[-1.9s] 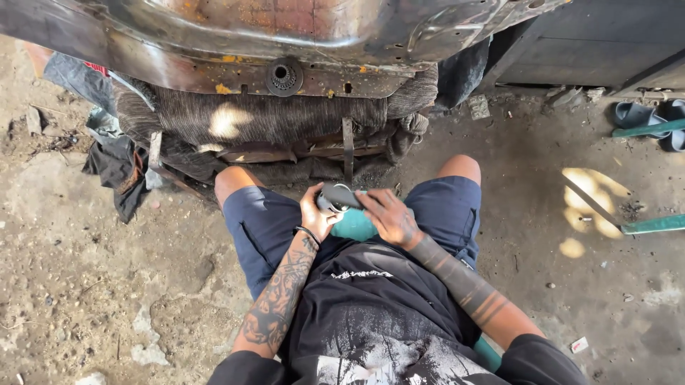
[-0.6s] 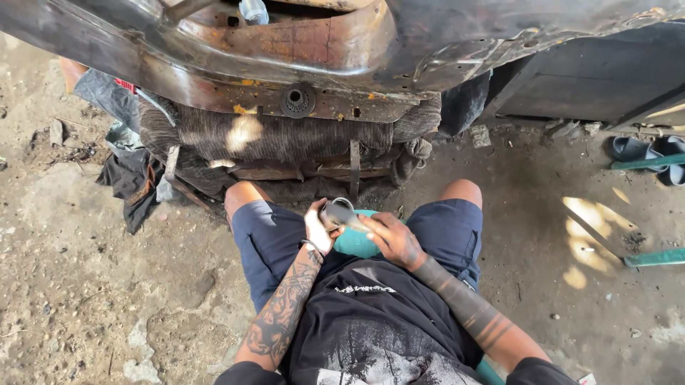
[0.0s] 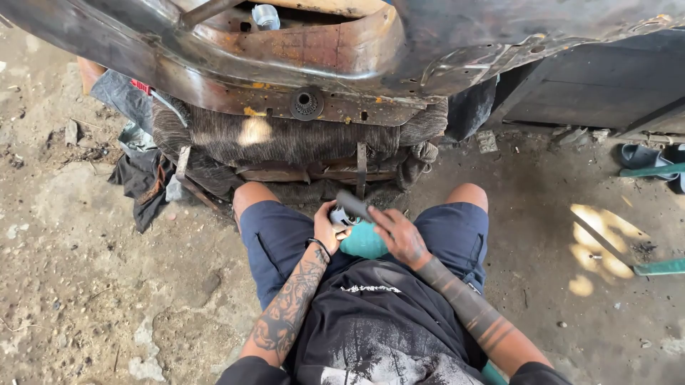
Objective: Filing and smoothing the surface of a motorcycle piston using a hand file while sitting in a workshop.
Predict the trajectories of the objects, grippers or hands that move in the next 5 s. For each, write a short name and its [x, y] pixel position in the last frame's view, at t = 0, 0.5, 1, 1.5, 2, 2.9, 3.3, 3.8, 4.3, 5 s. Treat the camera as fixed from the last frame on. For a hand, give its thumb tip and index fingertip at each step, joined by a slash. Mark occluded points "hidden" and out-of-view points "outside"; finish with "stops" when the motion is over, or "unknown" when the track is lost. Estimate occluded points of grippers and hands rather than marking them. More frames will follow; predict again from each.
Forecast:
flat gray hand file: [371, 214] [373, 212] [369, 213] [370, 214] [369, 214] [371, 219] [384, 206] [380, 202] [379, 224] [383, 225]
left hand: [337, 202]/[342, 213] [336, 201]/[341, 212] [329, 202]/[333, 212] [330, 199]/[333, 210] [326, 198]/[328, 208] [332, 198]/[336, 209] [333, 197]/[337, 208] [344, 204]/[356, 213] [342, 202]/[353, 207] [339, 201]/[351, 206]
right hand: [376, 231]/[369, 213] [378, 230]/[371, 211] [376, 231]/[370, 214] [377, 232]/[370, 214] [376, 232]/[370, 216] [381, 226]/[374, 212] [385, 218]/[382, 200] [374, 221]/[378, 197] [374, 233]/[369, 202] [371, 231]/[377, 199]

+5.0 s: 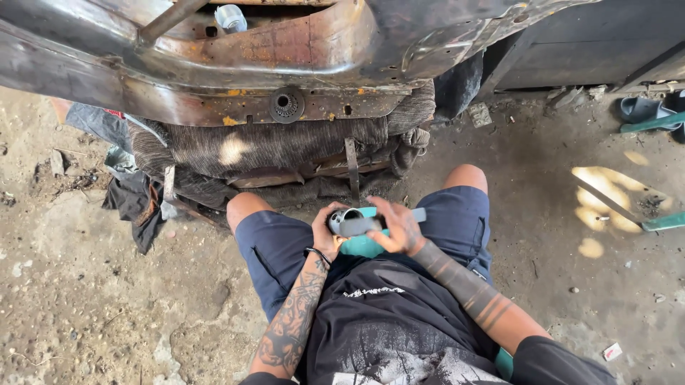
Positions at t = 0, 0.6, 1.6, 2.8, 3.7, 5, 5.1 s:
flat gray hand file: [381, 221] [382, 220] [386, 220] [391, 208] [378, 222] [379, 209] [379, 220]
right hand: [369, 228]/[371, 195] [370, 232]/[371, 195] [373, 230]/[378, 194] [373, 220]/[381, 185] [367, 234]/[370, 194] [367, 218]/[371, 183] [365, 226]/[366, 191]

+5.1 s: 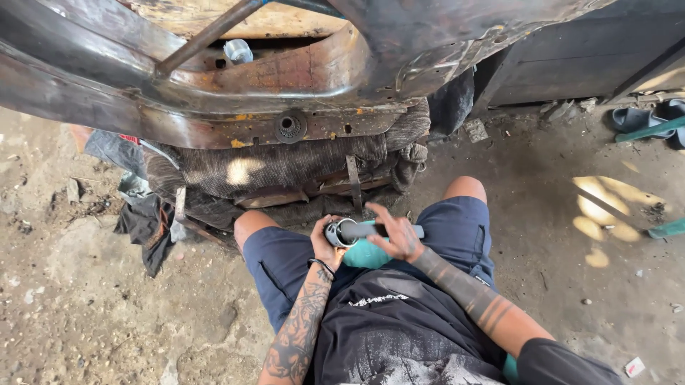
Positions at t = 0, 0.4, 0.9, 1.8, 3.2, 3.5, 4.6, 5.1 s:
flat gray hand file: [380, 230] [379, 229] [379, 233] [377, 223] [377, 237] [378, 232] [376, 234] [377, 209]
right hand: [367, 236]/[367, 203] [366, 240]/[366, 207] [365, 243]/[363, 213] [362, 231]/[364, 202] [365, 244]/[361, 215] [366, 238]/[364, 209] [366, 234]/[363, 206] [369, 216]/[370, 192]

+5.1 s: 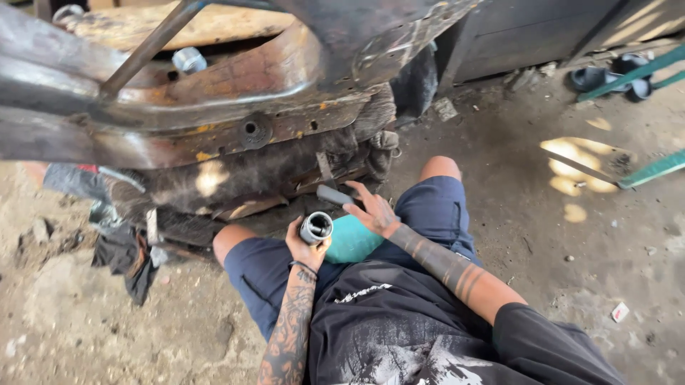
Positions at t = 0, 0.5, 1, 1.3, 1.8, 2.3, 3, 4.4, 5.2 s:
flat gray hand file: [353, 203] [352, 224] [356, 228] [356, 228] [358, 222] [355, 221] [350, 221] [352, 216] [353, 213]
right hand: [346, 211]/[344, 187] [345, 226]/[339, 199] [346, 232]/[340, 202] [343, 230]/[338, 201] stops

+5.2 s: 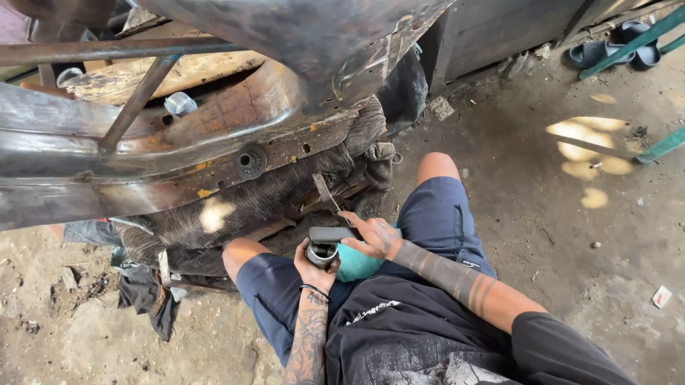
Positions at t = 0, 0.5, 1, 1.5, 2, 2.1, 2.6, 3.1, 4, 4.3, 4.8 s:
silver motorcycle piston: [321, 251] [323, 244] [328, 252] [327, 248] [331, 250] [329, 251] [326, 246] [328, 248] [335, 260] [338, 269] [356, 260]
flat gray hand file: [352, 234] [354, 246] [353, 239] [357, 240] [358, 250] [353, 235] [356, 246] [356, 246] [400, 229] [408, 220] [432, 252]
left hand: [308, 239]/[322, 247] [311, 240]/[319, 249] [317, 239]/[324, 250] [316, 237]/[325, 246] [319, 239]/[326, 249] [317, 239]/[326, 248] [317, 243]/[322, 248] [317, 240]/[324, 248] [320, 245]/[338, 248] [325, 247]/[340, 251] [349, 241]/[359, 242]
right hand: [345, 249]/[338, 220] [346, 261]/[337, 229] [346, 253]/[338, 223] [346, 252]/[341, 219] [345, 258]/[339, 228] [344, 250]/[338, 220] [346, 258]/[337, 227] [344, 250]/[338, 221] [386, 243]/[390, 210] [392, 233]/[398, 200] [423, 266]/[424, 228]

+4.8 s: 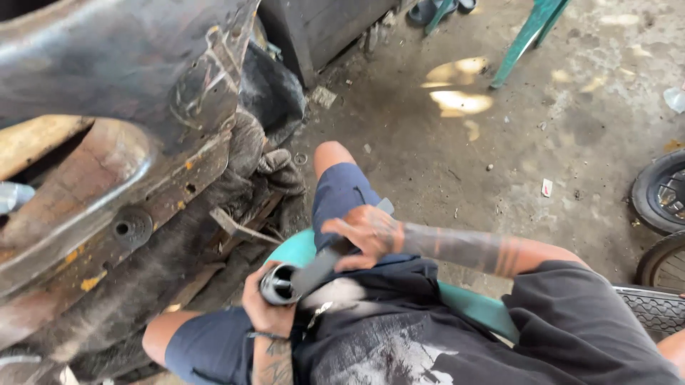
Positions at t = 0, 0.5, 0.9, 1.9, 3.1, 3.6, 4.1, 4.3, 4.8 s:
silver motorcycle piston: [280, 284] [318, 288] [317, 292] [318, 286] [305, 285] [331, 285] [316, 276] [325, 279] [319, 282]
flat gray hand file: [340, 248] [353, 246] [354, 234] [344, 244] [359, 221] [374, 260] [350, 213] [351, 243] [349, 221]
left hand: [265, 270]/[276, 266] [301, 269]/[316, 268] [298, 275]/[310, 273] [295, 270]/[310, 268] [282, 278]/[298, 272] [307, 274]/[323, 266] [294, 272]/[307, 266] [301, 270]/[315, 266] [297, 273]/[307, 271]
right hand: [336, 265]/[326, 228] [347, 265]/[337, 229] [345, 249]/[342, 220] [338, 262]/[330, 229] [360, 238]/[345, 209] [382, 275]/[361, 238] [349, 225]/[340, 204] [350, 259]/[338, 228] [344, 243]/[331, 205]

